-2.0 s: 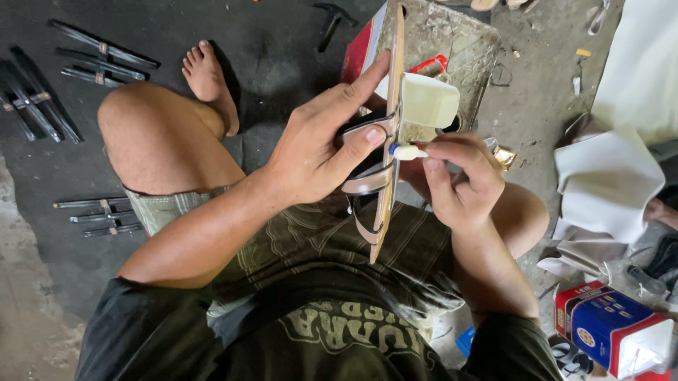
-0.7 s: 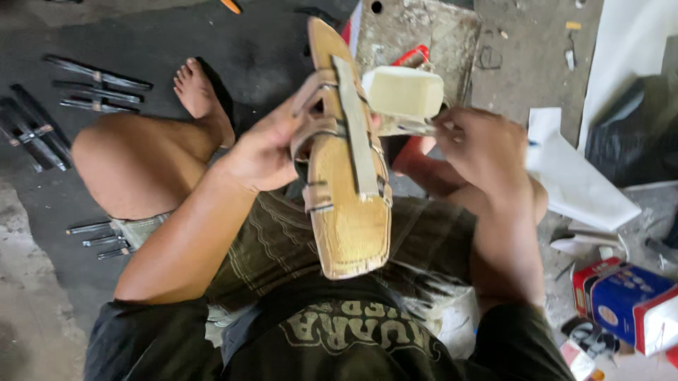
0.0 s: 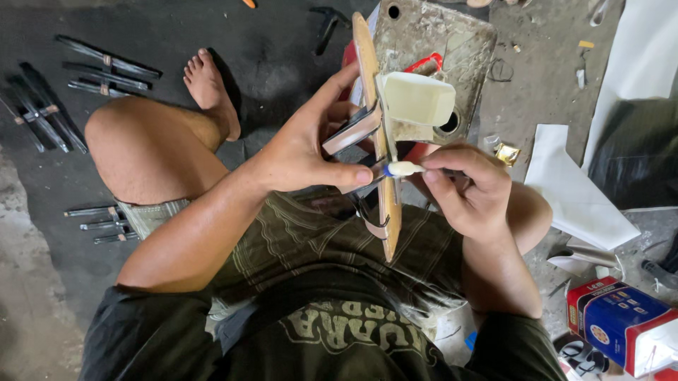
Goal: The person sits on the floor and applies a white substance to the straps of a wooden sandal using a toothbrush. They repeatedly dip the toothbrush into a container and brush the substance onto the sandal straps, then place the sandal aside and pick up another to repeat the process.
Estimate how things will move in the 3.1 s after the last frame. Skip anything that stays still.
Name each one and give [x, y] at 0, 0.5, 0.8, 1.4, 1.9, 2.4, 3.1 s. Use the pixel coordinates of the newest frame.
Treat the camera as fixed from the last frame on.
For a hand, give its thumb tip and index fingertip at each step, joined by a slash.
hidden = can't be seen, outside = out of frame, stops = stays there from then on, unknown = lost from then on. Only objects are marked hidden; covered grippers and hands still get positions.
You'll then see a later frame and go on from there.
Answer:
wooden-soled strappy sandal: [375, 138] [372, 135] [372, 130] [371, 129] [373, 132] [369, 129] [368, 98]
white and blue toothbrush: [424, 169] [422, 164] [420, 177] [417, 181] [419, 189] [418, 171] [467, 100]
left hand: [367, 180]/[360, 63] [363, 173]/[349, 61] [362, 165]/[342, 52] [359, 159]/[338, 49] [356, 153]/[338, 49] [352, 148]/[343, 54] [393, 142]/[346, 63]
right hand: [427, 168]/[432, 159] [426, 163]/[430, 157] [426, 172]/[429, 164] [418, 179]/[422, 170] [422, 186]/[426, 177] [428, 169]/[430, 161] [467, 98]/[456, 70]

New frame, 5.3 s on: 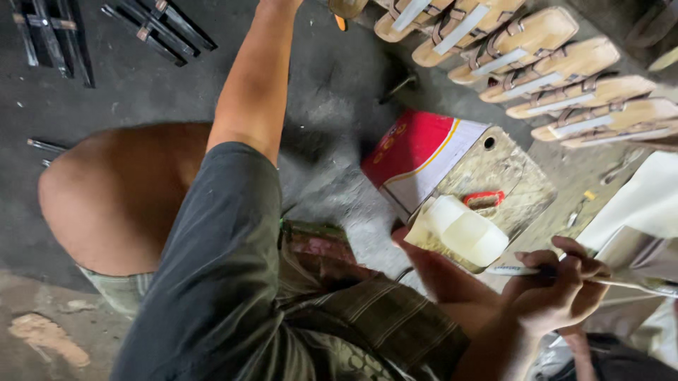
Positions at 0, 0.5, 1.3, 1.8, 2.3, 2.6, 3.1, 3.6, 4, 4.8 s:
wooden-soled strappy sandal: hidden hidden [527, 246] [560, 253] [471, 288] [462, 261] [473, 275] [469, 275] [489, 288] [482, 284]
white and blue toothbrush: [585, 276] [577, 271] [482, 310] [523, 323] [497, 315] [506, 264] [493, 274] [486, 333] [482, 329] [481, 354]
right hand: [571, 263]/[585, 260] [575, 259]/[585, 258] [439, 299]/[461, 306] [480, 308]/[503, 321] [451, 334]/[474, 327] [488, 276]/[503, 270] [476, 260]/[472, 245] [482, 339]/[493, 327] [480, 334]/[492, 327] [476, 353]/[488, 350]

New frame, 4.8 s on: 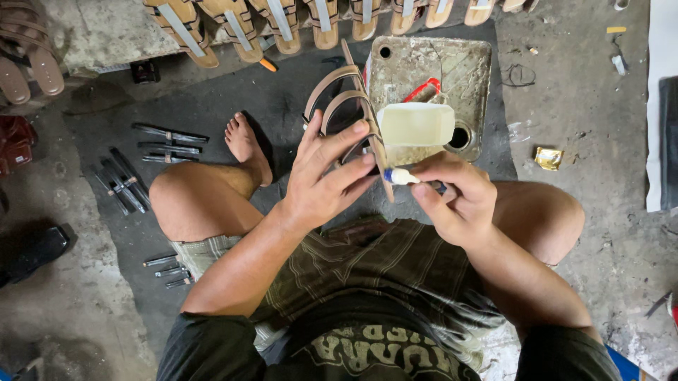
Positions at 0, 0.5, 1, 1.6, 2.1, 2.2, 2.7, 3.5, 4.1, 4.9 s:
wooden-soled strappy sandal: [366, 121] [384, 159] [390, 178] [383, 170] [386, 180] [386, 185] [380, 193] [378, 196] [336, 173] [373, 189]
white and blue toothbrush: [422, 181] [422, 167] [427, 165] [420, 176] [422, 169] [421, 172] [418, 181] [421, 196] [439, 128] [440, 166]
left hand: [375, 176]/[371, 158] [387, 199]/[374, 152] [391, 222]/[380, 150] [390, 218]/[368, 131] [387, 224]/[371, 129] [385, 224]/[372, 129] [377, 217]/[366, 122] [369, 209]/[364, 130] [289, 114]/[346, 115] [346, 155]/[352, 112]
right hand: [419, 184]/[421, 172] [420, 175]/[423, 162] [426, 170]/[428, 158] [418, 182]/[420, 171] [424, 177]/[426, 164] [423, 178]/[424, 167] [419, 182]/[418, 174] [421, 191]/[421, 182] [444, 137]/[442, 129] [441, 165]/[438, 157]

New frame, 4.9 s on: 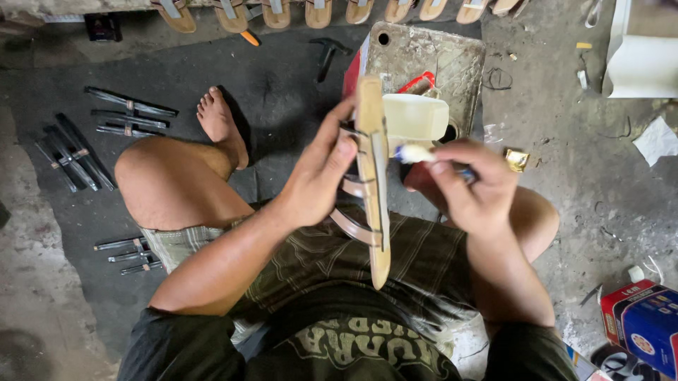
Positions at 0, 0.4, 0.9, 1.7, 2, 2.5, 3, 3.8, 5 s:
wooden-soled strappy sandal: [371, 180] [376, 183] [374, 185] [371, 183] [366, 175] [367, 177] [348, 149] [364, 171] [319, 161]
white and blue toothbrush: [438, 161] [419, 164] [417, 166] [418, 169] [409, 181] [413, 179] [406, 191] [410, 171] [428, 203]
left hand: [349, 142]/[354, 98] [364, 149]/[366, 98] [362, 143]/[362, 96] [356, 140]/[360, 94] [339, 126]/[348, 84] [345, 131]/[352, 91] [313, 121]/[314, 75] [319, 125]/[350, 92] [279, 197]/[335, 197]
right hand: [438, 160]/[437, 152] [423, 162]/[424, 155] [421, 162]/[421, 157] [420, 168]/[421, 161] [411, 178]/[413, 170] [418, 173]/[420, 166] [408, 187]/[411, 179] [417, 176]/[421, 167] [431, 212]/[432, 199]

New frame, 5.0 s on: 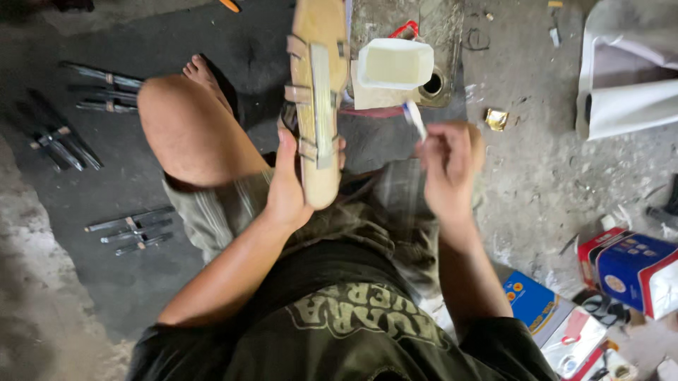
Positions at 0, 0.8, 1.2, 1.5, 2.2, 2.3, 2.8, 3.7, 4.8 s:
wooden-soled strappy sandal: [318, 97] [319, 118] [349, 114] [340, 114] [360, 124] [352, 122] [344, 118] [352, 138] [358, 138]
white and blue toothbrush: [423, 131] [437, 109] [389, 160] [388, 184] [399, 171] [393, 186] [391, 201] [431, 73] [391, 167]
left hand: [282, 134]/[335, 134] [286, 139]/[331, 134] [333, 153]/[355, 133] [330, 151]/[340, 113] [347, 163]/[363, 126] [340, 157]/[355, 119] [325, 140]/[350, 125] [371, 169]/[331, 111] [355, 172]/[349, 169]
right hand: [427, 139]/[427, 127] [435, 111]/[432, 101] [393, 163]/[393, 155] [393, 180]/[393, 175] [403, 173]/[405, 165] [396, 183]/[398, 177] [393, 198]/[395, 189] [427, 81]/[426, 70] [394, 172]/[391, 163]

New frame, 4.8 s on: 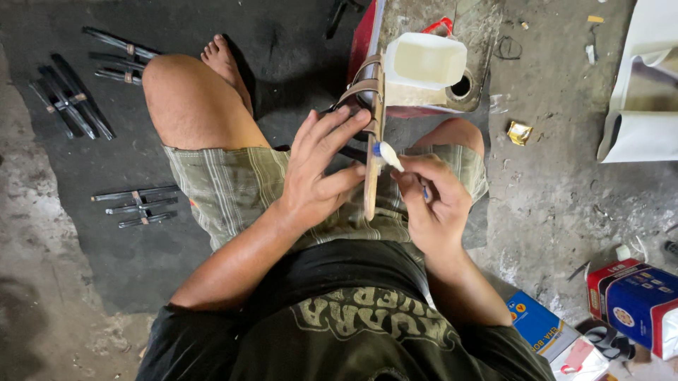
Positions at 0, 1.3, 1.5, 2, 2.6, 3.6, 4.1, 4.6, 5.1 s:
wooden-soled strappy sandal: [371, 135] [392, 184] [388, 189] [379, 188] [376, 183] [376, 165] [372, 157] stops
white and blue toothbrush: [403, 170] [434, 142] [431, 143] [428, 162] [426, 176] [427, 190] [421, 198] [418, 211] [417, 205]
left hand: [364, 171]/[358, 168] [383, 195]/[393, 119] [385, 193]/[391, 111] [379, 179]/[380, 99] [374, 166]/[370, 88] [374, 172]/[357, 94] [364, 167]/[346, 85] [354, 158]/[332, 81] [353, 161]/[334, 86]
right hand: [405, 176]/[403, 166] [436, 150]/[439, 135] [431, 153]/[435, 139] [425, 163]/[430, 155] [428, 176]/[432, 171] [428, 188]/[435, 183] [424, 197]/[424, 190] [422, 205]/[423, 199] [421, 203]/[419, 197]

